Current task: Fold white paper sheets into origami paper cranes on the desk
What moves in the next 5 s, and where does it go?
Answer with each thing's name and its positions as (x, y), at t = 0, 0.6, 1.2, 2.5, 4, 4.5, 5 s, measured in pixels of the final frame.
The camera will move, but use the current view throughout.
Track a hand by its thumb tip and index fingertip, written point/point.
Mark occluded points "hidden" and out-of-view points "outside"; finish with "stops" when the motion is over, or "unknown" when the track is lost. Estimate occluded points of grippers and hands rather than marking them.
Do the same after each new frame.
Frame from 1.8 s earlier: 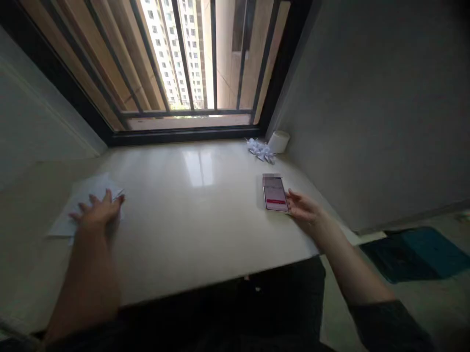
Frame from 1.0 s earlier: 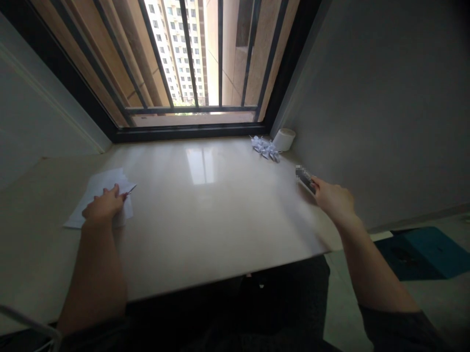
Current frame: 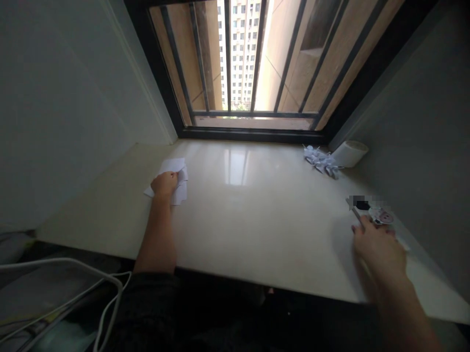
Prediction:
white square paper sheet: (173, 173) (248, 183) (246, 177) (246, 181) stops
left hand: (178, 174)/(173, 176) (244, 189)/(248, 184) (244, 202)/(235, 165) (241, 180)/(239, 187) (244, 181)/(244, 179) (243, 180)/(245, 179) (245, 184)/(245, 185)
right hand: (357, 226)/(361, 220) (250, 192)/(254, 171) (257, 189)/(258, 178) (257, 190)/(258, 178) (261, 184)/(260, 178) stops

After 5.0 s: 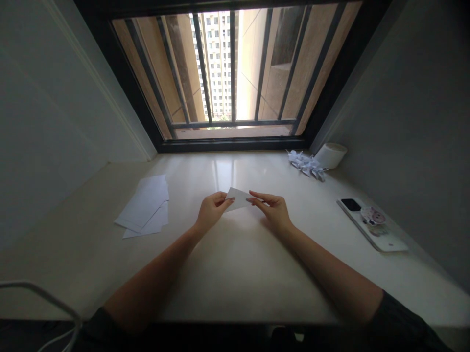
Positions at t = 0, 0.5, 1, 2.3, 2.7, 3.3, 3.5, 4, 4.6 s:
white square paper sheet: (237, 199) (236, 200) (233, 195) (234, 193) (235, 193) (233, 193) (236, 184) (232, 187) (232, 187)
left hand: (235, 199)/(235, 200) (232, 197)/(234, 200) (228, 194)/(230, 197) (238, 203)/(237, 201) (238, 202)/(236, 199) (234, 203)/(232, 202) (231, 197)/(222, 184) (230, 194)/(231, 199) (221, 188)/(220, 192)
right hand: (250, 200)/(250, 193) (250, 200)/(249, 193) (234, 198)/(236, 205) (244, 194)/(247, 202) (252, 188)/(252, 199) (244, 198)/(243, 197) (246, 193)/(246, 198) (238, 199)/(241, 203) (238, 199)/(240, 202)

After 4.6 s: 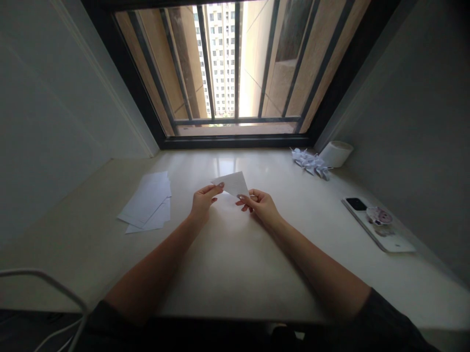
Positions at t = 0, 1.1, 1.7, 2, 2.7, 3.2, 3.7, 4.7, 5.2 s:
white square paper sheet: (234, 184) (236, 184) (233, 186) (232, 195) (230, 184) (237, 179) (236, 181) (237, 183) (235, 187)
left hand: (223, 185)/(223, 189) (217, 181)/(223, 191) (227, 190)/(225, 178) (227, 187)/(224, 189) (215, 181)/(213, 188) (220, 181)/(219, 187) (223, 185)/(221, 185) (224, 186)/(223, 180) (226, 187)/(225, 181)
right hand: (240, 196)/(242, 199) (249, 189)/(247, 187) (246, 193)/(244, 183) (244, 198)/(240, 192) (248, 189)/(247, 194) (252, 187)/(253, 193) (252, 187)/(255, 191) (253, 187)/(257, 193) (250, 189)/(255, 193)

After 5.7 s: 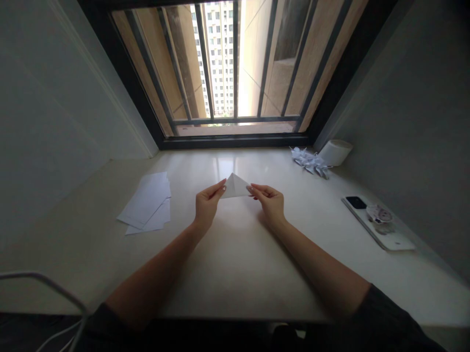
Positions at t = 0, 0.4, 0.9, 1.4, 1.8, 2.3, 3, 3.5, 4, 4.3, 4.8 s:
white square paper sheet: (235, 187) (235, 188) (238, 194) (235, 198) (235, 193) (237, 194) (234, 193) (237, 190) stops
left hand: (226, 188)/(224, 180) (225, 189)/(224, 181) (232, 192)/(232, 186) (233, 193)/(233, 188) (229, 189)/(227, 185) (229, 191)/(229, 188) (227, 190)/(226, 189) (232, 191)/(228, 183) (240, 198)/(239, 199) (237, 196)/(236, 198) (233, 196)/(231, 199)
right hand: (250, 189)/(251, 187) (249, 189)/(250, 188) (247, 192)/(246, 186) (245, 195)/(242, 189) (241, 196)/(251, 179) (237, 197)/(239, 205) (235, 198)/(238, 205) (238, 196)/(243, 205) (245, 191)/(249, 200) (253, 185)/(253, 196) (252, 187)/(248, 189)

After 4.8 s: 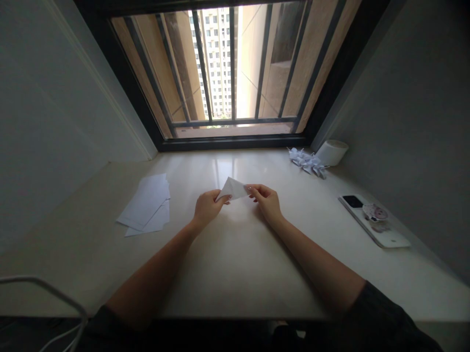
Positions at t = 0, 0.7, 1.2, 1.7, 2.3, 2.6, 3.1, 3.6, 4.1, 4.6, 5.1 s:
left hand: (232, 197)/(230, 200) (236, 196)/(236, 198) (232, 192)/(233, 200) (228, 190)/(230, 196) (219, 185)/(221, 185) (216, 184)/(218, 182) (214, 185)/(216, 190) (198, 180)/(203, 183) (230, 195)/(230, 184) (223, 187)/(223, 190) (221, 186)/(222, 187)
right hand: (250, 187)/(247, 189) (243, 193)/(245, 198) (239, 196)/(248, 206) (238, 197)/(248, 207) (237, 198)/(250, 207) (237, 198)/(251, 207) (237, 199)/(250, 207) (240, 196)/(249, 205) (237, 199)/(242, 184) (251, 189)/(236, 199) (246, 189)/(242, 196)

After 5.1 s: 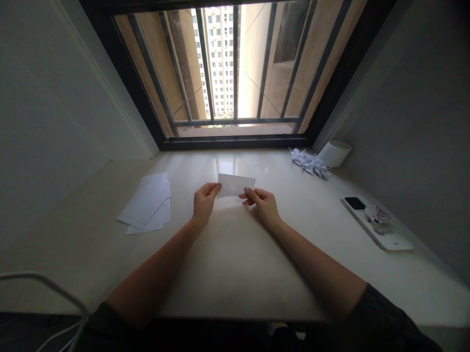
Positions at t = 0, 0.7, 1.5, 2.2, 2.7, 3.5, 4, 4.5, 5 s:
left hand: (222, 186)/(223, 187) (227, 189)/(225, 190) (226, 189)/(227, 189) (227, 188)/(226, 190) (229, 190)/(227, 192) (233, 192)/(230, 198) (230, 190)/(228, 194) (223, 186)/(221, 190) (231, 191)/(231, 189)
right hand: (248, 189)/(243, 196) (246, 192)/(246, 196) (249, 190)/(250, 187) (249, 189)/(251, 186) (251, 188)/(253, 181) (239, 197)/(238, 199) (243, 193)/(241, 199) (246, 190)/(239, 199) (241, 196)/(239, 198)

